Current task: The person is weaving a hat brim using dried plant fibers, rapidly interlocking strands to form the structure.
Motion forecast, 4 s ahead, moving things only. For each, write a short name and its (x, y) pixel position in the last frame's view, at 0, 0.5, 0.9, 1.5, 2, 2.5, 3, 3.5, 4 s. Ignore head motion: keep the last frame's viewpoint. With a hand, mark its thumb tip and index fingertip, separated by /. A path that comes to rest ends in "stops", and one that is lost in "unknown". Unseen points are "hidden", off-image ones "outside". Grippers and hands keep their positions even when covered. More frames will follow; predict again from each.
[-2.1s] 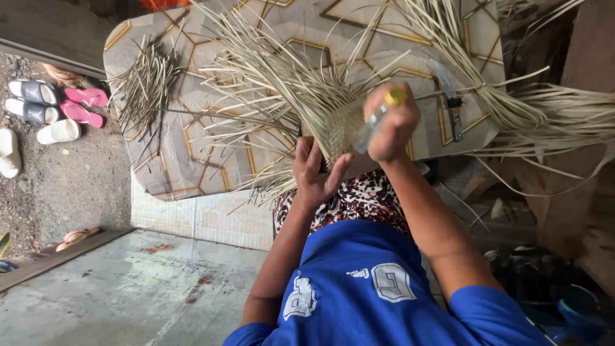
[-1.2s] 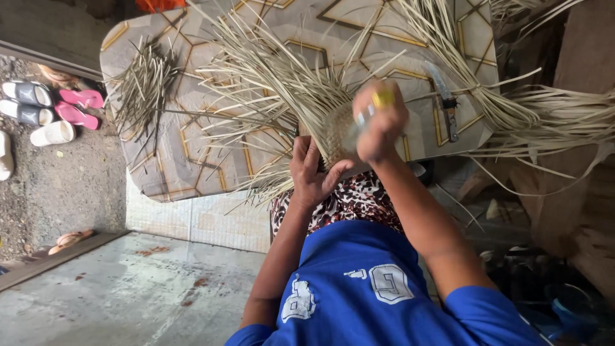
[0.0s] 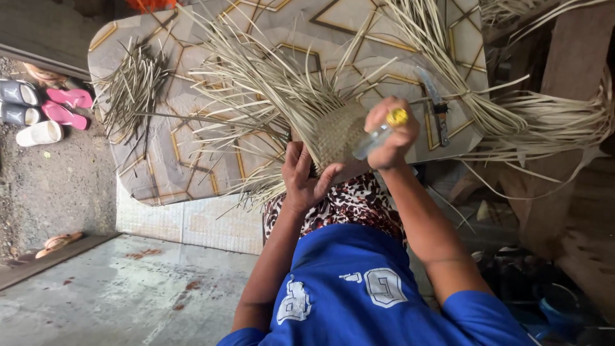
small glass bottle with yellow cap: (378, 136) (389, 124) (369, 83) (391, 78) (374, 84) (366, 79) (379, 87) (407, 84) (399, 107)
partly woven straw hat with loose strands: (329, 123) (329, 127) (331, 130) (333, 130) (332, 132) (333, 131) (332, 137) (335, 133) (330, 133)
right hand: (399, 133)/(379, 117) (400, 110)/(382, 107) (372, 39)/(346, 58) (393, 46)/(365, 67) (388, 50)/(364, 64) (369, 36)/(351, 56) (360, 40)/(342, 59) (360, 33)/(347, 58) (360, 50)/(343, 63)

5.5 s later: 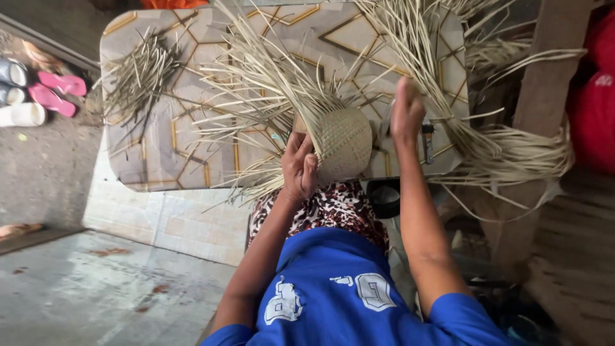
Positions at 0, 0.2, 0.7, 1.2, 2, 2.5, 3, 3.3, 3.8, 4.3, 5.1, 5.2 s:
small glass bottle with yellow cap: (387, 120) (385, 135) (398, 135) stops
partly woven straw hat with loose strands: (332, 133) (330, 130) (334, 131) (329, 136) (333, 136) (337, 138) (341, 134) (332, 128) (340, 135) (344, 135) stops
left hand: (309, 157)/(320, 122) (303, 142)/(317, 118) (314, 120)/(317, 107) (315, 127)/(319, 105) (313, 128)/(320, 127) (315, 134)/(321, 129) (342, 151)/(324, 129) (304, 124)/(319, 126) (331, 114)/(315, 133) (348, 109)/(319, 116) (333, 112)/(318, 137) (334, 112)/(317, 135)
right hand: (404, 84)/(394, 97) (383, 118)/(383, 134) (385, 106)/(394, 103) (344, 109)/(333, 105) (352, 103)/(347, 107) (388, 211)/(370, 205) (353, 86)/(347, 73) (369, 146)/(331, 165) (355, 176)/(322, 175) (365, 170)/(320, 182) (356, 177)/(324, 181) (356, 177)/(325, 181)

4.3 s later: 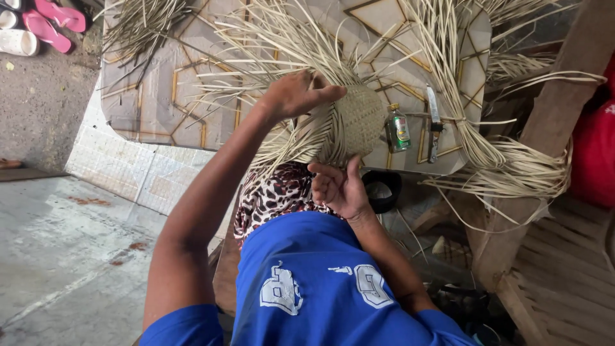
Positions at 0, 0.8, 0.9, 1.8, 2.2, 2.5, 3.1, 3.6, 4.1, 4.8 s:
partly woven straw hat with loose strands: (344, 120) (346, 120) (346, 120) (328, 119) (296, 109) (283, 88) (329, 114) (337, 108) stops
left hand: (353, 91)/(321, 96) (337, 94)/(318, 119) (338, 94)/(317, 116) (319, 101)/(308, 118) (247, 119)/(254, 106) (243, 127)/(235, 110) (314, 145)/(309, 120) (312, 141)/(296, 123) (293, 98)/(295, 108) (321, 76)/(313, 112)
right hand: (360, 160)/(314, 166) (350, 166)/(318, 165) (350, 166)/(320, 165) (330, 169)/(309, 176) (326, 145)/(312, 158) (329, 83)/(324, 93) (347, 79)/(342, 87) (398, 98)/(377, 88) (376, 125)/(365, 110) (371, 119)/(365, 103)

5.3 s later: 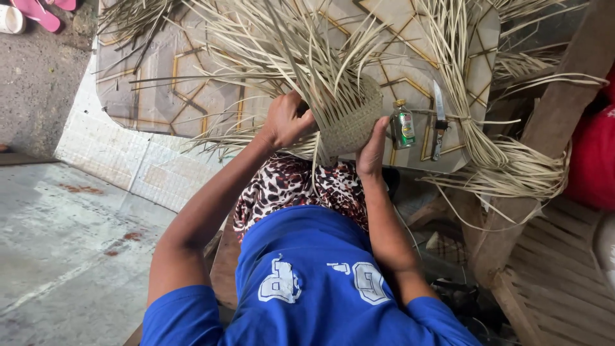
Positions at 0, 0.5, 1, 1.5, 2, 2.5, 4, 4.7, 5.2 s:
partly woven straw hat with loose strands: (342, 111) (334, 108) (314, 108) (308, 106) (320, 101) (332, 108) (337, 113) (323, 112) (340, 112)
left hand: (322, 107)/(305, 113) (307, 111)/(309, 109) (323, 107)/(324, 106) (277, 124)/(282, 121) (328, 99)/(330, 95) (312, 105)/(316, 95) (317, 131)/(318, 127) (311, 130)/(315, 132) (312, 134)/(312, 139)
right hand: (387, 118)/(373, 96) (365, 134)/(360, 121) (319, 150)/(389, 110) (313, 143)/(352, 110) (314, 147)/(351, 113) (353, 139)/(371, 107) (370, 121)/(385, 100) (319, 125)/(318, 128) (332, 148)/(327, 153)

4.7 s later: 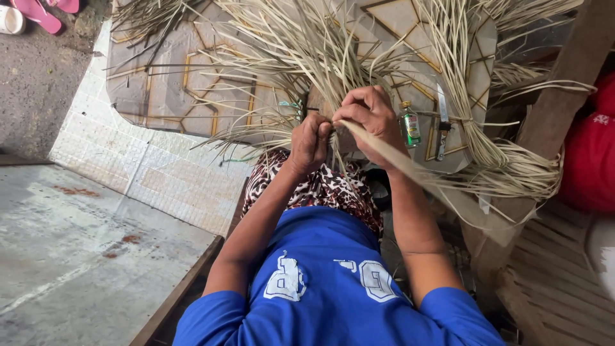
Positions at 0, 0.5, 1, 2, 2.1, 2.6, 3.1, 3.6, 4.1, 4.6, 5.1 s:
partly woven straw hat with loose strands: (338, 106) (355, 106) (349, 109) (343, 99) (339, 99) (343, 103) (348, 98) (343, 98) (353, 95) (343, 96) (343, 101)
left hand: (326, 124)/(329, 126) (326, 128)/(326, 134) (329, 132)/(319, 130) (331, 136)/(330, 124) (333, 135)/(331, 126) (333, 132)/(314, 111) (340, 125)/(332, 110) (334, 125)/(319, 106) (351, 122)/(329, 89) (336, 133)/(333, 128) (338, 132)/(323, 131)
right hand: (335, 119)/(334, 122) (347, 142)/(341, 147) (385, 111)/(381, 106) (337, 136)/(334, 103) (335, 135)/(328, 111) (341, 144)/(344, 143) (340, 129)/(340, 105) (337, 117)/(339, 114) (355, 131)/(346, 130) (335, 129)/(331, 113) (339, 121)/(334, 118)

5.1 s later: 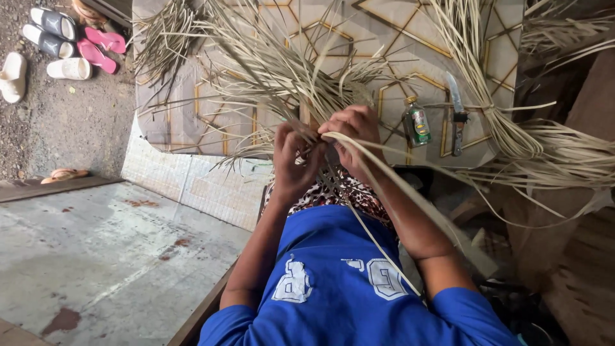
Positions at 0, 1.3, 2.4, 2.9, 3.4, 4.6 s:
left hand: (326, 143)/(311, 144) (324, 136)/(320, 130) (330, 134)/(309, 100) (324, 128)/(318, 114) (333, 132)/(328, 118) (332, 136)/(331, 128)
right hand: (321, 134)/(318, 131) (328, 132)/(322, 115) (338, 113)/(328, 110) (344, 135)/(339, 134) (351, 117)/(344, 113) (347, 118)/(345, 113)

